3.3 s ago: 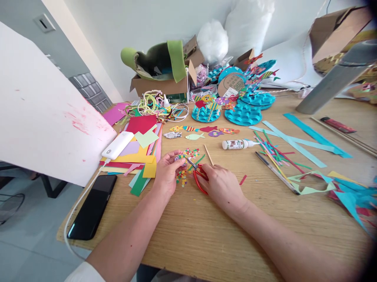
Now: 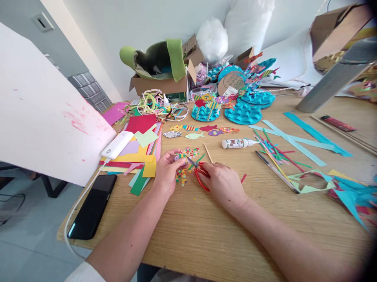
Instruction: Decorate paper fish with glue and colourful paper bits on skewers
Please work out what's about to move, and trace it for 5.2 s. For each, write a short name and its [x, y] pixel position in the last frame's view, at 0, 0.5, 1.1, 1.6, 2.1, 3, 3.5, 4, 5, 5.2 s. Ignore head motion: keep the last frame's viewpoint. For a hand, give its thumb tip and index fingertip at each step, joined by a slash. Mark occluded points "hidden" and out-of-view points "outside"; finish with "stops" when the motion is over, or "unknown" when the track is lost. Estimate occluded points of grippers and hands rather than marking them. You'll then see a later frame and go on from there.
left hand: [189, 159]/[180, 151] [188, 158]/[180, 152] [189, 159]/[180, 152] [189, 159]/[181, 152] [189, 159]/[181, 151] [189, 158]/[186, 159] [189, 158]/[186, 160] [189, 159]/[187, 160] [189, 158]/[186, 156] [189, 158]/[186, 154]

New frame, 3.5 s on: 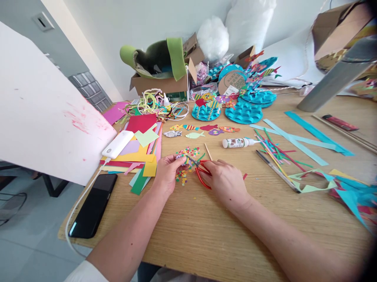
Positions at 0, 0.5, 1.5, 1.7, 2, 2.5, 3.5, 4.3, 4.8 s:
left hand: [189, 157]/[186, 159] [190, 158]/[187, 160] [189, 157]/[187, 156] [189, 158]/[187, 154] [188, 159]/[182, 147] [186, 157]/[180, 146] [188, 158]/[181, 148] stops

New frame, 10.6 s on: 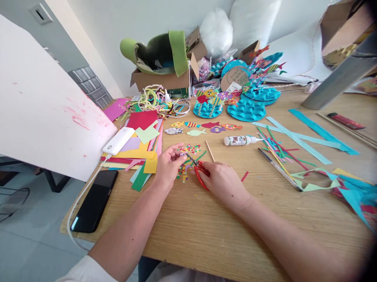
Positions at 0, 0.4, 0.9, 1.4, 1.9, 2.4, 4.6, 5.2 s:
red-handled scissors: [199, 169] [198, 169] [199, 170] [199, 170] [199, 170] [199, 169] [207, 158] [208, 159]
lavender striped paper fish: [184, 157] [183, 158] [183, 158] [183, 158] [183, 158] [183, 158] [190, 160] [194, 164]
left hand: [189, 156]/[184, 144] [188, 156]/[184, 144] [188, 155]/[184, 144] [188, 155]/[184, 143] [188, 155]/[184, 144] [188, 156]/[184, 144] [193, 155]/[185, 144] [197, 161]/[191, 148]
right hand: [198, 168]/[204, 176] [197, 169]/[204, 175] [198, 170]/[205, 176] [199, 169]/[204, 175] [198, 169]/[204, 175] [199, 169]/[205, 174] [194, 163]/[199, 163] [193, 166]/[196, 160]

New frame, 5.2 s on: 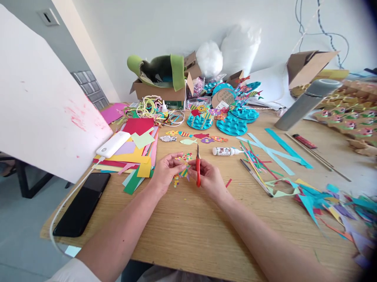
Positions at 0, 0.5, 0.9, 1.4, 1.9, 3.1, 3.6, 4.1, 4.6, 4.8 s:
red-handled scissors: [198, 165] [201, 163] [202, 162] [211, 158] hidden [228, 186] stops
lavender striped paper fish: [186, 171] [188, 168] [189, 169] [184, 163] [186, 160] [203, 146] stops
left hand: [189, 166]/[184, 155] [190, 165]/[187, 155] [192, 167]/[189, 157] [185, 163]/[180, 154] [183, 162]/[177, 153] [181, 157]/[178, 152] [177, 156]/[175, 151] stops
right hand: [185, 171]/[188, 166] [188, 167]/[191, 162] [189, 166]/[192, 162] [208, 159]/[212, 165] unknown

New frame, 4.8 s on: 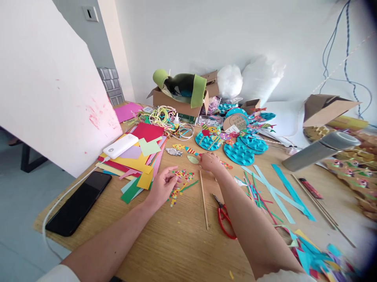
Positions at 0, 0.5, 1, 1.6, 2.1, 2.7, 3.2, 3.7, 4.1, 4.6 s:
light green paper fish: [193, 159] [193, 159] [187, 167] [193, 203] [198, 212] [196, 209] [200, 218] [209, 221] [206, 219] [205, 220]
left hand: [181, 176]/[179, 168] [181, 176]/[178, 168] [182, 176]/[174, 162] [188, 192]/[189, 175] [189, 197]/[194, 183] [189, 198]/[194, 184] [187, 199]/[193, 196] [201, 230]/[207, 220] stops
right hand: [202, 162]/[200, 160] [201, 162]/[200, 160] [197, 172]/[196, 172] [201, 197]/[206, 195] [217, 202]/[218, 204] [200, 206]/[205, 212] [215, 198]/[217, 202] [225, 215]/[231, 215] [227, 212]/[231, 216] [216, 205]/[211, 202]

